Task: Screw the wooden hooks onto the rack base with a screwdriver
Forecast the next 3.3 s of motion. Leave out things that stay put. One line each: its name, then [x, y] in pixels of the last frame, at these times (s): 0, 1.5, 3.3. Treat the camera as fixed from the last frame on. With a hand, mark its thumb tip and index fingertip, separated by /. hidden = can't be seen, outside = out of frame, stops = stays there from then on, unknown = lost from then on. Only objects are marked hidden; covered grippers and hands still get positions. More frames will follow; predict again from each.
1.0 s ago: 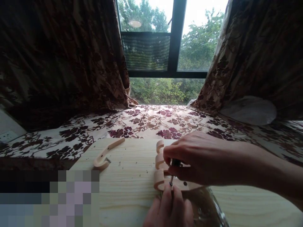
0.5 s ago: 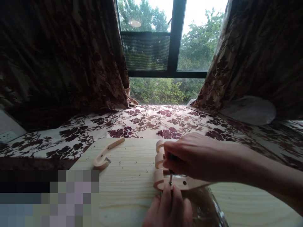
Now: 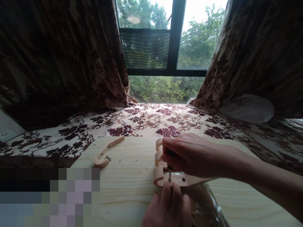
black-handled screwdriver: [170, 165] [171, 166] [173, 159]
right hand: [166, 159]/[172, 159] [178, 165]/[183, 170] [172, 159]/[180, 161]

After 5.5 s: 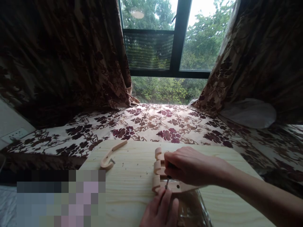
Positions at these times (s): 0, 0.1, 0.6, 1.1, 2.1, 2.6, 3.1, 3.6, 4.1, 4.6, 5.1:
black-handled screwdriver: [169, 170] [170, 172] [166, 171] [168, 177] [168, 180] [168, 181] [168, 182] [168, 183] [168, 183] [169, 180] [168, 181]
left hand: [171, 212]/[175, 201] [174, 217]/[176, 200] outside/[177, 200] outside/[176, 201] outside/[177, 199] outside/[177, 200] stops
right hand: [168, 170]/[173, 170] [169, 172]/[173, 171] [166, 172]/[166, 168] [170, 176]/[175, 181] [171, 179]/[175, 183] [173, 177]/[178, 180] [172, 178]/[176, 182] [173, 180]/[176, 187] [176, 180]/[177, 186] [171, 175]/[175, 178] [168, 173]/[174, 176]

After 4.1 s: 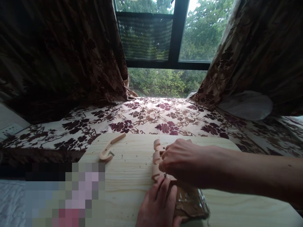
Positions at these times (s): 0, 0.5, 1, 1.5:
right hand: [174, 169]/[174, 175] [169, 165]/[173, 167] [165, 163]/[171, 165] [171, 167]/[172, 172]

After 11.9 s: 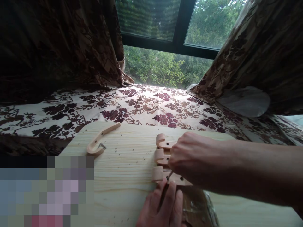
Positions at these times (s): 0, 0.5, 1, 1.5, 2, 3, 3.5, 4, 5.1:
black-handled screwdriver: hidden hidden hidden [174, 170] hidden hidden hidden [176, 173] [217, 172]
wooden rack with attached hooks: [166, 160] [163, 158] [166, 159] [166, 159] [164, 158] [166, 159] [163, 157] [168, 160] [183, 165]
taped brown cardboard box: [196, 205] [196, 205] [196, 205] [196, 205] [196, 205] [196, 205] [196, 205] [196, 205] outside
left hand: [179, 216]/[179, 192] [183, 212]/[180, 190] [184, 214]/[180, 192] [184, 217]/[179, 193] [184, 212]/[181, 190] [186, 216]/[180, 192] [180, 216]/[181, 197] [187, 221]/[181, 192] [165, 203]/[155, 184]

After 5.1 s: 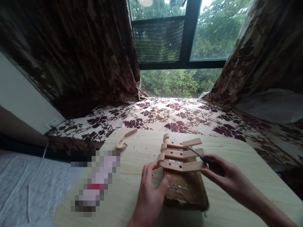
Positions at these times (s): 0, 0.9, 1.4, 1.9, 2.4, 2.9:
black-handled screwdriver: [206, 161] [202, 161] [200, 161] [186, 170] hidden hidden
wooden rack with attached hooks: [180, 154] [180, 153] [182, 158] [179, 159] [175, 158] [175, 159]
taped brown cardboard box: [185, 186] [183, 182] [195, 191] stops
small metal screw: [170, 165] [169, 159] [176, 171] [179, 174] hidden hidden
left hand: [165, 178]/[160, 167] [171, 176]/[165, 161] [170, 171]/[165, 159] [167, 183]/[167, 170] [175, 213]/[178, 181] [180, 214]/[180, 180]
right hand: [203, 167]/[201, 160] [198, 165]/[193, 163] [208, 164]/[198, 160] [192, 171]/[192, 176] [180, 167]/[183, 171] [183, 169]/[188, 174]

